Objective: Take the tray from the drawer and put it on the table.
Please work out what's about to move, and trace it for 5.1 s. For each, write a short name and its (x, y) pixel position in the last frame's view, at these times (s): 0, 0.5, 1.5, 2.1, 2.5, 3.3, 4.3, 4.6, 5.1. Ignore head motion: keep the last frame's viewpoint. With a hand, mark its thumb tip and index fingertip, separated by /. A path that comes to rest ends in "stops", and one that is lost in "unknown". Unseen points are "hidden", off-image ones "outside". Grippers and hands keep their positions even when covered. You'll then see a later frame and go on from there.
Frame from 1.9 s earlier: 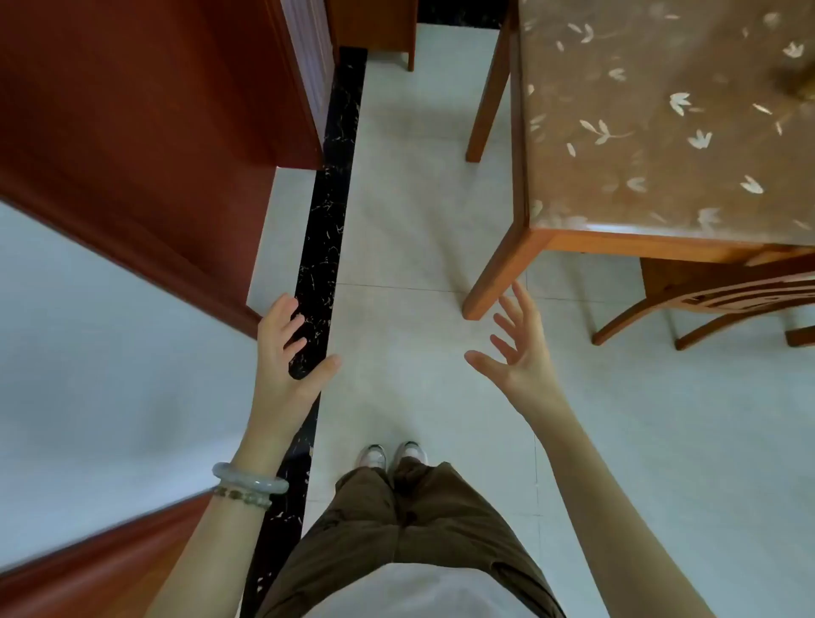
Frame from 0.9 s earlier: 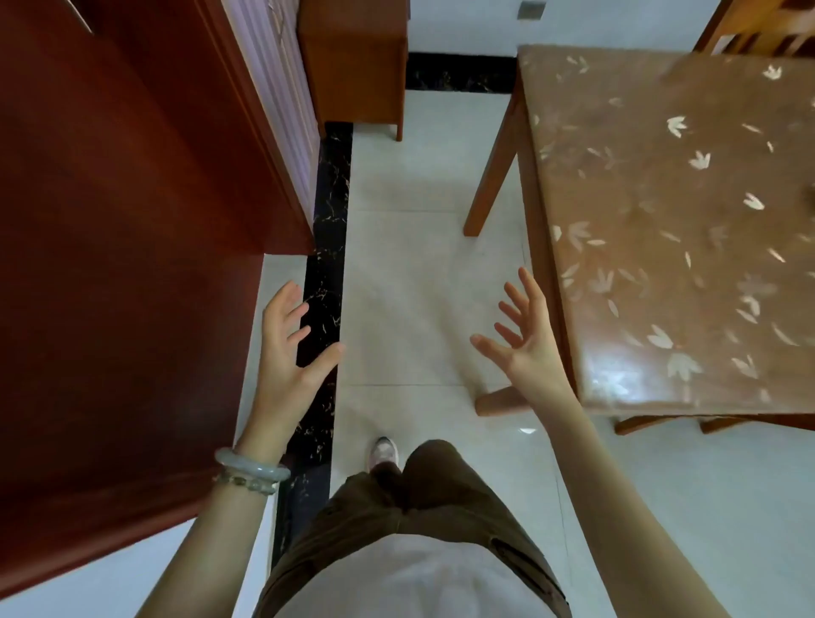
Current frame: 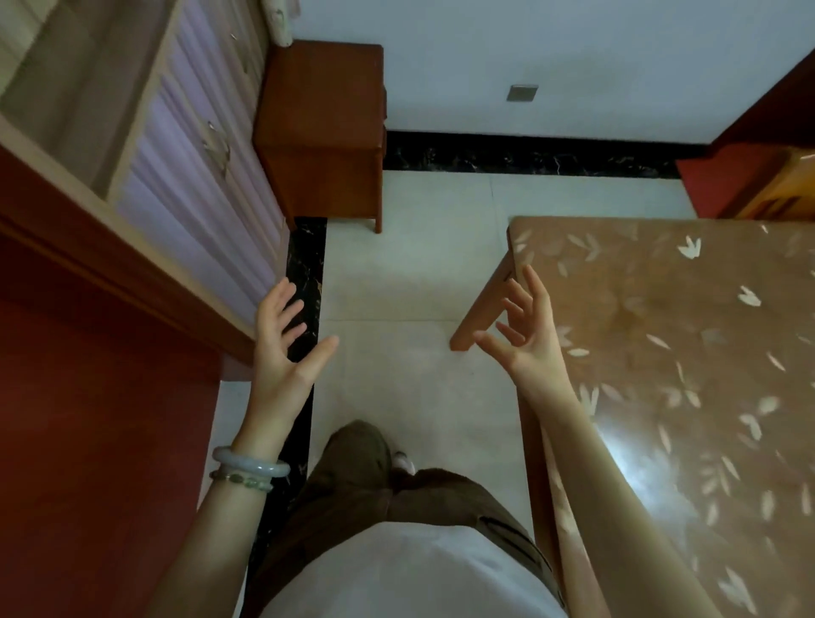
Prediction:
left hand: (337, 336)/(294, 277) (363, 118)/(338, 75) outside outside outside outside (421, 137)/(405, 150) (400, 152)/(392, 161) (387, 158)/(381, 160)
right hand: (473, 332)/(521, 267) (464, 127)/(506, 88) outside outside outside outside (422, 112)/(405, 102) (404, 127)/(394, 128) (390, 128)/(384, 136)

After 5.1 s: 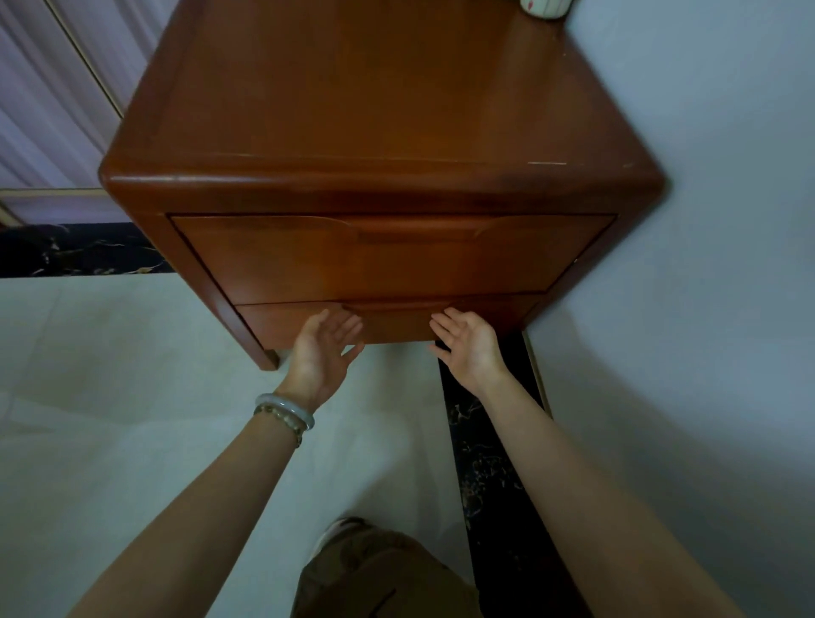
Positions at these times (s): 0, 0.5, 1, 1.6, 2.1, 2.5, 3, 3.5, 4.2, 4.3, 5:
lower wooden drawer: (392, 321) (394, 344) (403, 410) (400, 434) (400, 434) (400, 434) (400, 434) (400, 434) hidden hidden hidden
floral tray printed BEAUTIFUL: hidden (381, 340) (381, 340) (381, 340) (381, 363) (382, 363) (394, 359) (403, 546) hidden hidden hidden
left hand: (330, 310)/(350, 307) (331, 357)/(356, 346) (326, 439)/(361, 430) (352, 459)/(368, 463) (323, 358)/(314, 361) (317, 357)/(309, 372) (292, 343)/(282, 344) unknown
right hand: (457, 316)/(448, 312) (466, 354)/(452, 346) (485, 439)/(463, 423) (480, 457)/(471, 454) (476, 356)/(470, 365) (468, 366)/(465, 369) (488, 335)/(501, 334) outside/(777, 426) unknown

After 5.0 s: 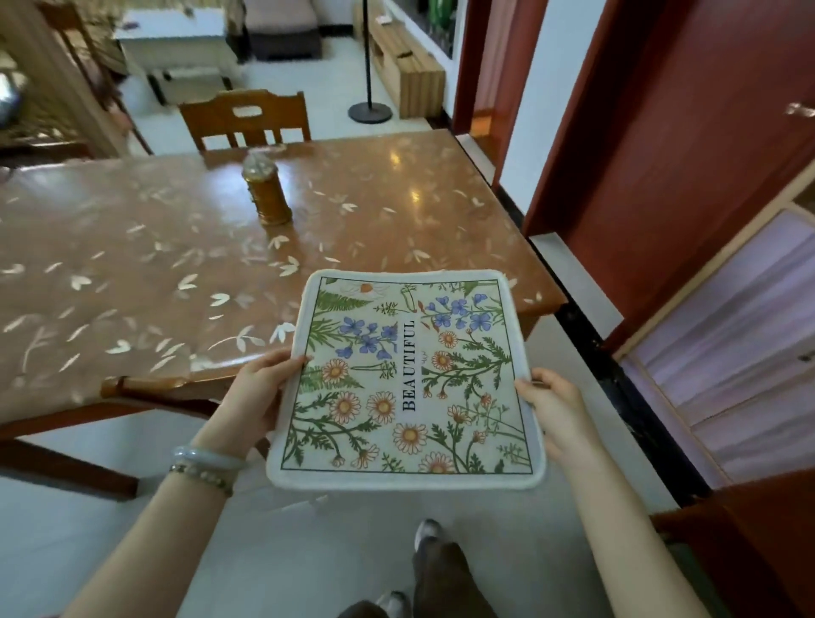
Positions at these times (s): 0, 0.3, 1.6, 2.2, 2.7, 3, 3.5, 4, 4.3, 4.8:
floral tray printed BEAUTIFUL: (409, 373) (385, 329) (266, 278) (276, 308) (279, 313) (282, 313) (285, 319) (291, 317) (288, 317) (289, 325)
left hand: (308, 360)/(315, 357) (290, 328)/(294, 329) (183, 283)/(192, 273) (199, 308)/(193, 304) (199, 318)/(197, 311) (196, 305)/(191, 303) (221, 341)/(212, 356) (209, 300)/(195, 314) (204, 281)/(193, 279) (209, 283)/(200, 278)
right hand: (516, 385)/(509, 383) (480, 316)/(473, 315) (314, 252)/(309, 253) (322, 275)/(326, 272) (338, 278)/(336, 282) (335, 273)/(345, 265) (290, 242)/(289, 244) (328, 260)/(326, 261) (336, 284)/(337, 283) (339, 297)/(337, 293)

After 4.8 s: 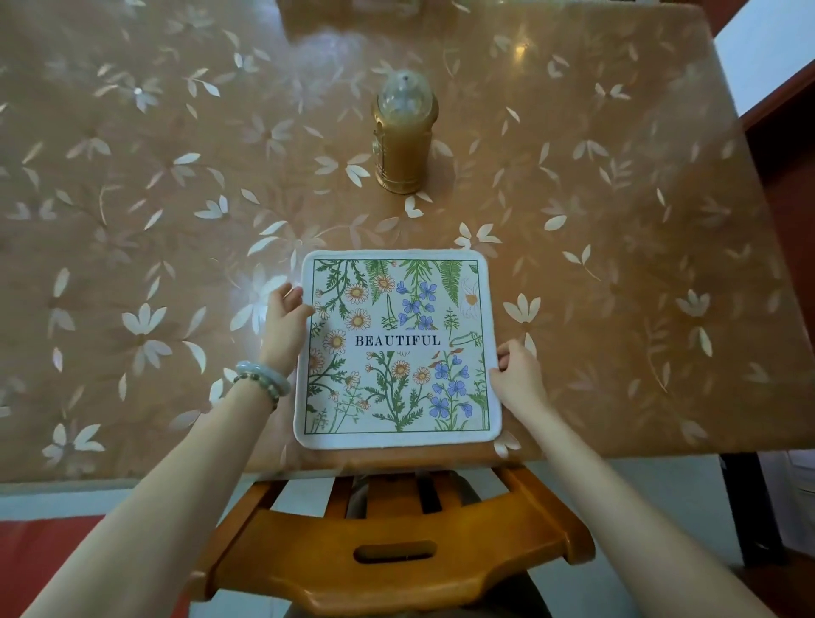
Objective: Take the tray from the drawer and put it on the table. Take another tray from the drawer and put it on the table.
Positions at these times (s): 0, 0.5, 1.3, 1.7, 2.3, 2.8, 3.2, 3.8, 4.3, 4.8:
left hand: (308, 311)/(291, 287) (374, 286)/(363, 247) (337, 289)/(312, 251) (331, 404)/(313, 353) (386, 431)/(375, 370) (409, 389)/(396, 357) (585, 462)/(590, 355) outside outside outside
right hand: (498, 369)/(494, 358) (407, 286)/(406, 252) (439, 277)/(453, 243) (448, 392)/(456, 344) (403, 430)/(407, 375) (415, 403)/(418, 354) (638, 485)/(685, 402) outside outside outside

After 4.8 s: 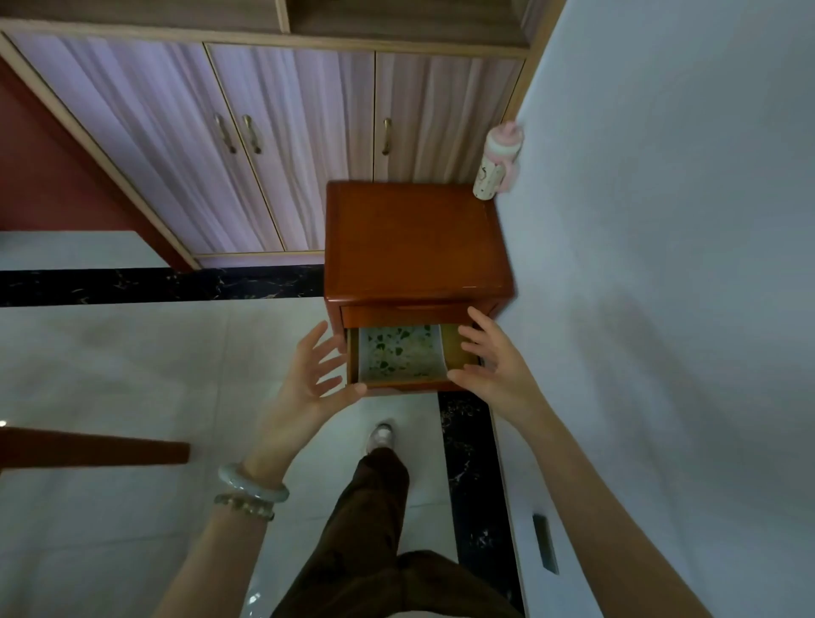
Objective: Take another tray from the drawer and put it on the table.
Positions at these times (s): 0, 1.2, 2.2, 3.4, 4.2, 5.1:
green and yellow leaf-patterned tray: (401, 350) (403, 352) (410, 349) (346, 450) outside hidden
left hand: (368, 385)/(332, 321) (382, 353)/(368, 347) (361, 347)/(356, 349) (229, 581)/(212, 546) outside unknown
right hand: (447, 373)/(469, 310) (436, 351)/(442, 336) (460, 341)/(458, 341) (471, 408)/(467, 395) outside unknown

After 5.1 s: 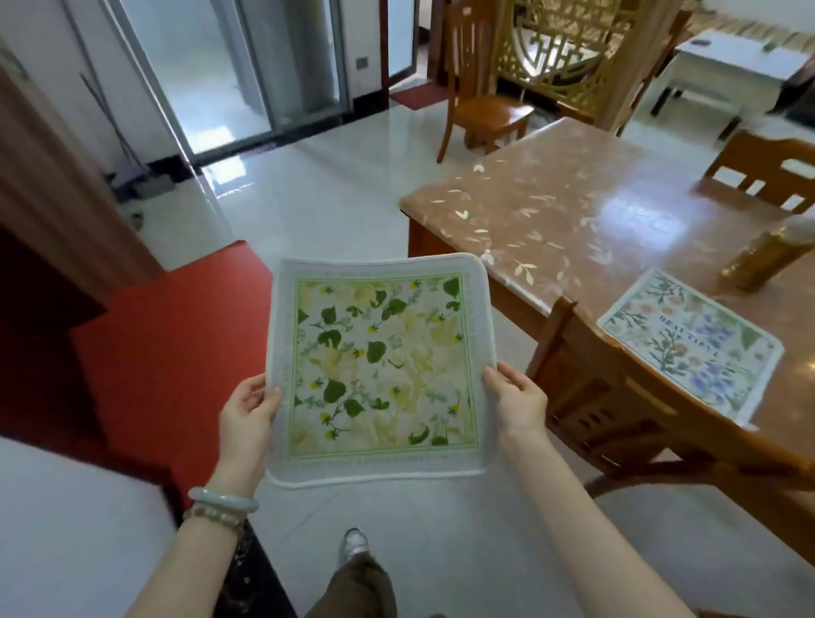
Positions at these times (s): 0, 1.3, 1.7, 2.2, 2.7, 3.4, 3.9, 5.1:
green and yellow leaf-patterned tray: (379, 367) (314, 148) (339, 106) (398, 81) (454, 66) (536, 51) (601, 62) (791, 101)
left hand: (279, 387)/(276, 376) (264, 155)/(265, 152) (299, 99)/(299, 102) (367, 76)/(368, 76) (428, 63)/(429, 59) (521, 44)/(523, 40) (590, 50)/(594, 48) (800, 94)/(807, 95)
right hand: (482, 369)/(493, 364) (368, 153)/(369, 150) (378, 114)/(385, 117) (428, 89)/(434, 91) (480, 76)/(485, 76) (546, 64)/(550, 66) (606, 76)/(610, 82) (764, 108)/(767, 114)

